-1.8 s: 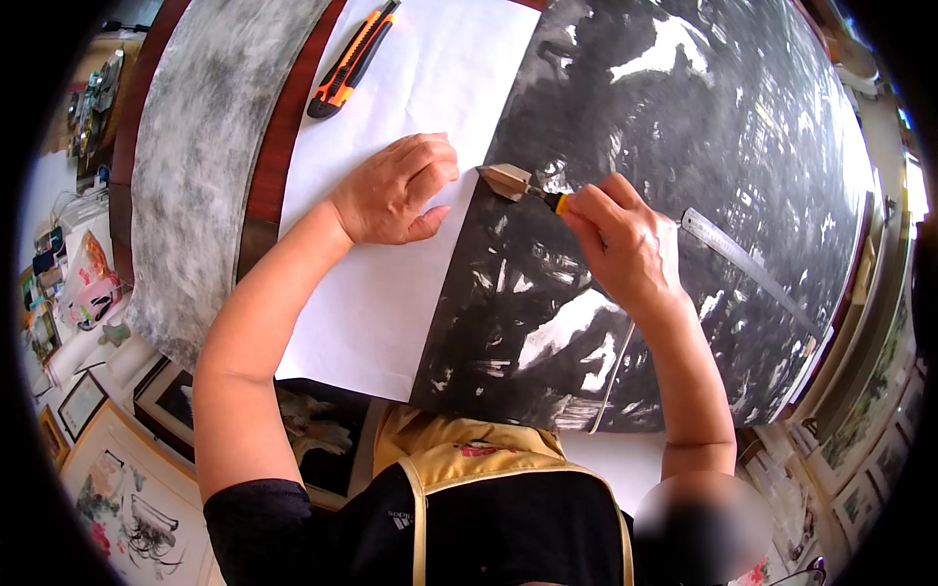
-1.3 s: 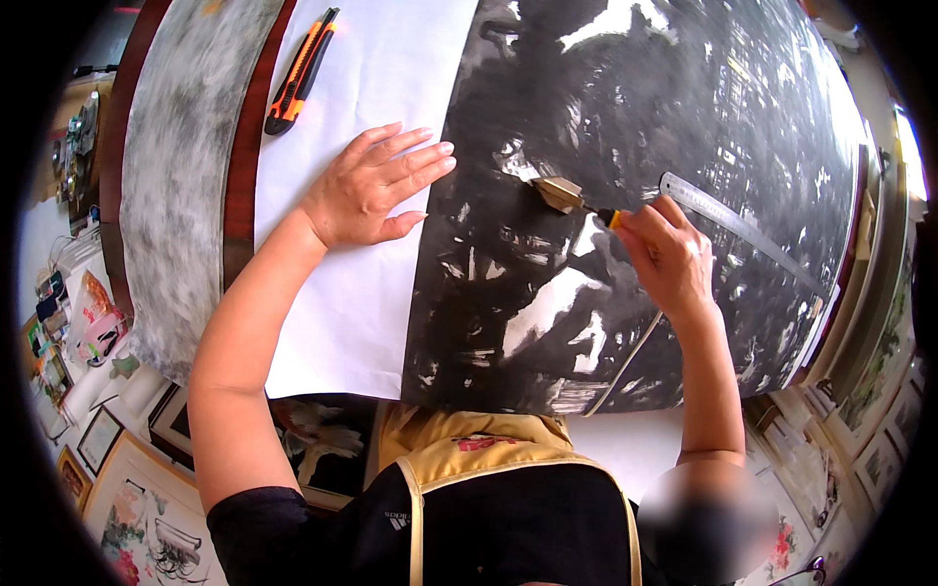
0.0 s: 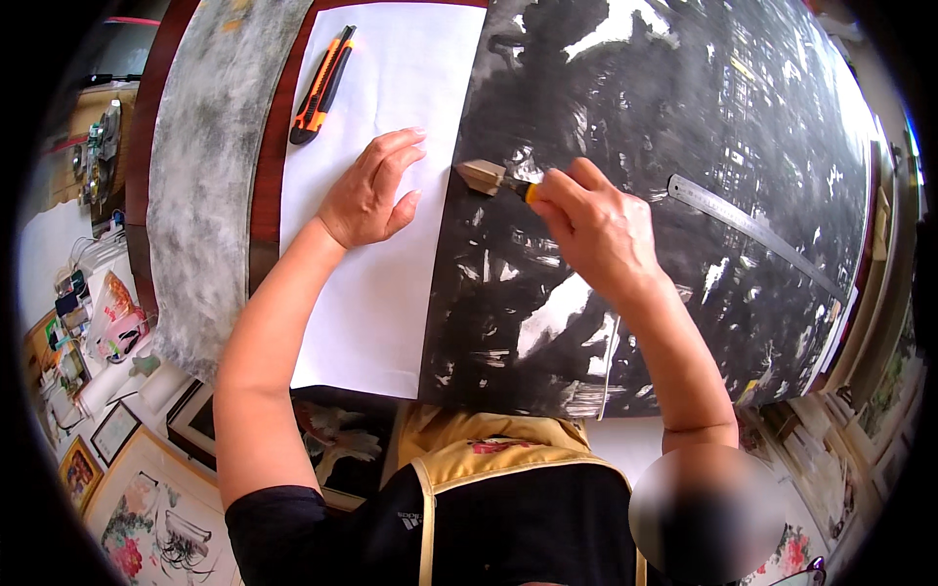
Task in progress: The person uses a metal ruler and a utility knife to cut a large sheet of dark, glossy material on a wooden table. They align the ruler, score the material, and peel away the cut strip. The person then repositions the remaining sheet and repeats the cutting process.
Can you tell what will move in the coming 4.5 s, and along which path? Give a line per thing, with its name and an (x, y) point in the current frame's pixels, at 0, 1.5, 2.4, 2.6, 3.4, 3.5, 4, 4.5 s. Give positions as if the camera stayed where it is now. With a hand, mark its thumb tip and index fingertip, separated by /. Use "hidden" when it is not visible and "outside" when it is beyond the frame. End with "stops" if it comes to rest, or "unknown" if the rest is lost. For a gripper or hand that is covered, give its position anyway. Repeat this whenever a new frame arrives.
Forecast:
small tacking iron with yellow handle: (516, 185) (719, 266) (533, 181) (503, 169) (722, 250) (729, 252) (706, 238) (748, 263)
left hand: (411, 191)/(422, 152) (427, 206)/(452, 160) (401, 213)/(377, 175) (401, 225)/(382, 188) (615, 248)/(625, 201) (613, 247)/(622, 200) (603, 240)/(607, 192) (608, 240)/(615, 193)
right hand: (544, 203)/(556, 200) (725, 284)/(732, 287) (560, 193)/(568, 187) (534, 177)/(541, 170) (733, 262)/(738, 261) (738, 263)/(743, 262) (720, 243)/(723, 236) (758, 272)/(762, 269)

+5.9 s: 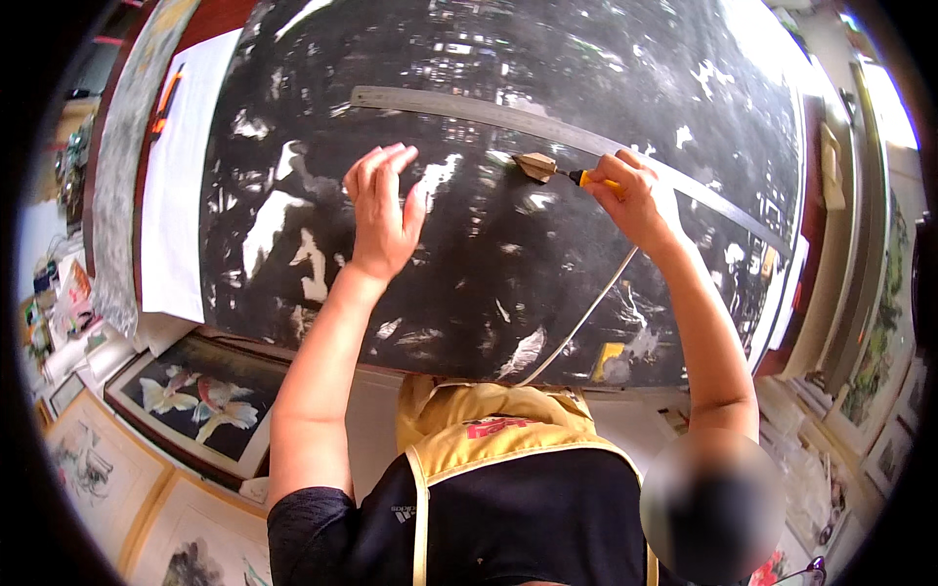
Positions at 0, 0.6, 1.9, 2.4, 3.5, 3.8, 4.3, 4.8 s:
small tacking iron with yellow handle: (572, 176) (641, 205) (626, 199) (602, 186) (636, 193) (665, 209) (704, 231) (673, 211)
left hand: (420, 191)/(415, 159) outside (555, 227)/(556, 193) (534, 202)/(530, 168) (566, 213)/(562, 171) (563, 214)/(561, 172) (618, 238)/(622, 195) (609, 227)/(610, 195)
right hand: (586, 182)/(594, 177) (657, 217)/(663, 213) (642, 210)/(649, 207) (620, 197)/(627, 191) (650, 202)/(654, 195) (681, 220)/(685, 216) (711, 240)/(717, 240) (687, 220)/(691, 216)

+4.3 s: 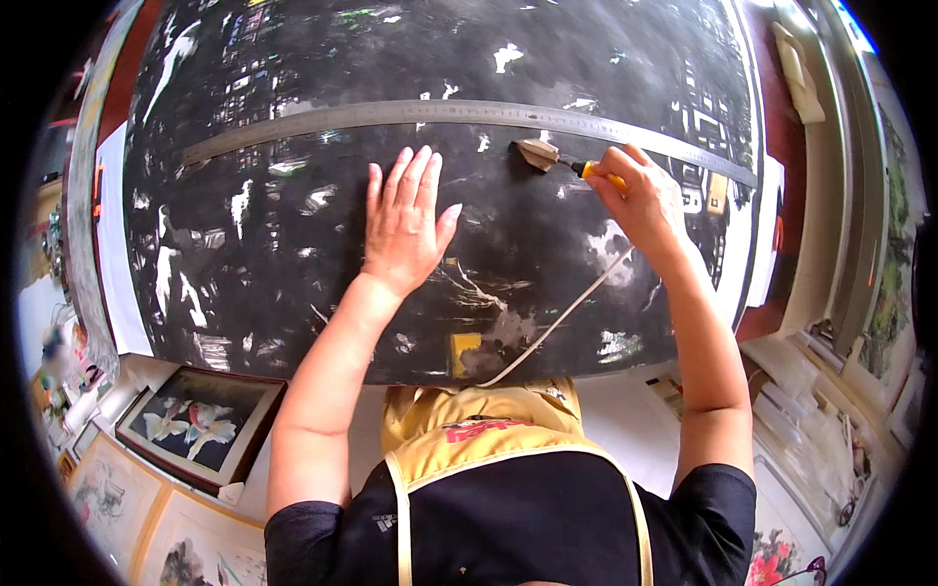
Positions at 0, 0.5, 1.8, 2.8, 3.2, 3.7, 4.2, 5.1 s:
small tacking iron with yellow handle: (575, 167) (506, 153) (681, 201) (693, 204) (675, 190) (697, 197) (717, 209) (735, 215)
left hand: (449, 205)/(433, 154) (435, 195)/(414, 160) (574, 212)/(583, 164) (579, 218)/(593, 169) (597, 216)/(596, 173) (616, 215)/(619, 172) (631, 219)/(643, 176) (662, 229)/(677, 189)
right hand: (588, 178)/(598, 175) (532, 158)/(540, 152) (692, 212)/(699, 211) (703, 216)/(710, 214) (687, 200)/(694, 196) (706, 205)/(710, 203) (727, 220)/(732, 219) (744, 224)/(750, 225)

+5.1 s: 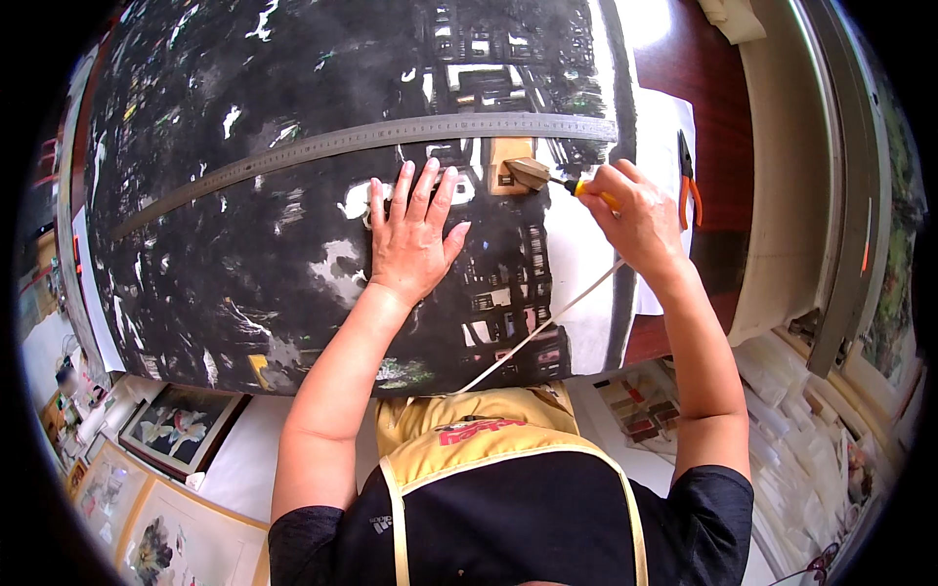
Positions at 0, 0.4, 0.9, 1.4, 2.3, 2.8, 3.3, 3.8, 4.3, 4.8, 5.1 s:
small tacking iron with yellow handle: (566, 185) (564, 180) (614, 187) (671, 198) (690, 205) (752, 334) (724, 292) (724, 304) (724, 318) (723, 334) (723, 334)
long metal ruler: (311, 148) (311, 148) (311, 148) (311, 148) (311, 148) (311, 148) (311, 148) (276, 135) (252, 139) (336, 6) (742, 58)
large black ink-painted sheet: (308, 100) (308, 100) (308, 100) (308, 100) (308, 100) (308, 100) (308, 100) (308, 100) (278, 82) (277, 69) (281, 75)
left hand: (460, 226)/(453, 172) (455, 227)/(450, 174) (496, 227)/(491, 170) (489, 225)/(486, 170) (490, 221)/(490, 169) (480, 217)/(480, 165) (477, 290)/(463, 239) (285, 368)/(283, 371) (300, 368)/(301, 370) (285, 375)/(287, 374) (280, 373)/(285, 370)
right hand: (586, 195)/(599, 195) (578, 191)/(588, 190) (611, 199)/(622, 199) (652, 210)/(661, 211) (662, 210)/(675, 209) (736, 341)/(742, 338) (705, 293)/(716, 284) (511, 136)/(511, 96) (480, 120)/(481, 92) (624, 220)/(648, 179) (709, 263)/(736, 250)

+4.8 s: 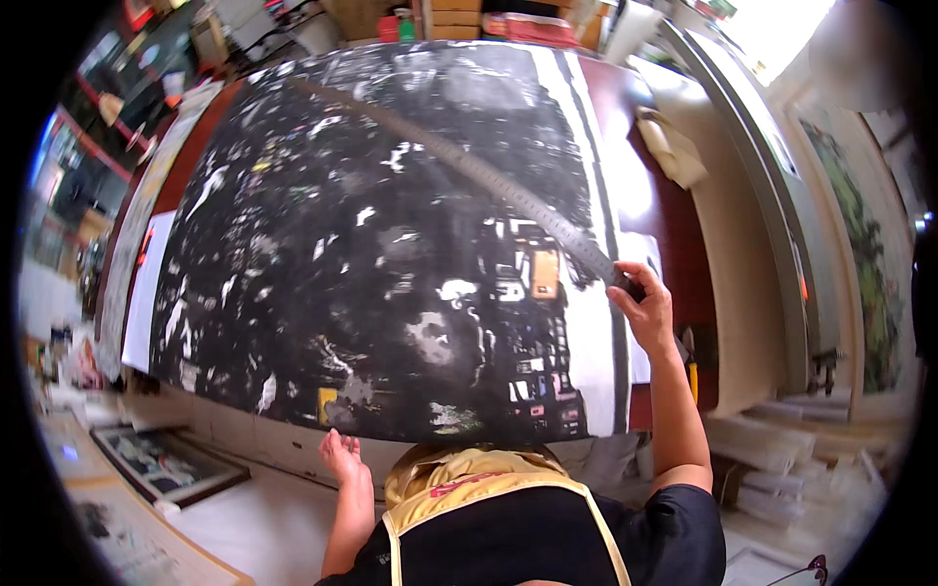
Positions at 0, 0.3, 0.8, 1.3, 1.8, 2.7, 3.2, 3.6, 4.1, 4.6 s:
long metal ruler: (475, 168) (659, 195) (672, 252) (660, 272) (657, 299) stops
large black ink-painted sheet: (374, 198) (376, 204) (378, 214) (375, 212) (384, 223) (342, 217) (357, 177) (391, 162) (407, 162) (427, 116)
left hand: (329, 429)/(328, 432) (325, 426)/(328, 428) (311, 420)/(323, 426) (305, 416)/(322, 423) (310, 416)/(318, 417) (260, 389)/(273, 380) (203, 346)/(210, 341) (183, 296)/(193, 294) (159, 198)/(164, 197) (155, 113)/(166, 113)
right hand: (609, 292)/(618, 267) (669, 322)/(685, 310) (658, 345)/(674, 338) (626, 368)/(650, 357) (621, 390)/(619, 386) (712, 180)/(668, 148) outside outside (742, 60)/(722, 40) (783, 132)/(772, 112)

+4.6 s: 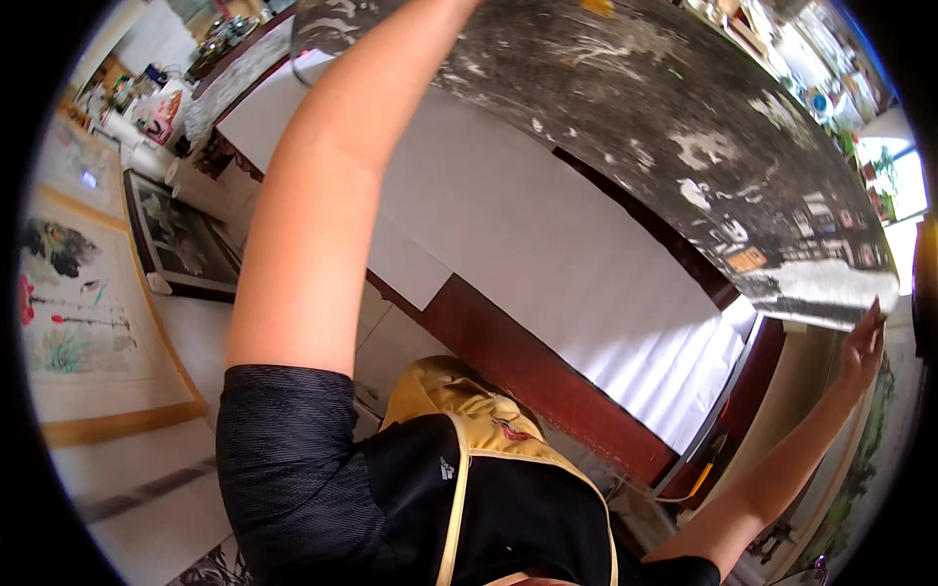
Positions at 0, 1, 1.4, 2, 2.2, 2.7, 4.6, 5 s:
large black ink-painted sheet: (638, 125) (537, 184) (512, 177) (495, 151) (497, 154) (498, 163) (551, 191) (548, 193)
left hand: outside (380, 269)/(378, 271) (391, 262)/(388, 264) (277, 147)/(270, 140) (282, 170)/(260, 166) (279, 177)/(257, 174) (279, 180)/(275, 181) (280, 182)/(276, 182)
right hand: (879, 327)/(880, 309) (676, 477)/(675, 461) (642, 472)/(637, 461) (619, 449)/(617, 451) (620, 450)/(619, 451) (625, 452)/(623, 452) (282, 436)/(240, 197) (295, 442)/(251, 258)

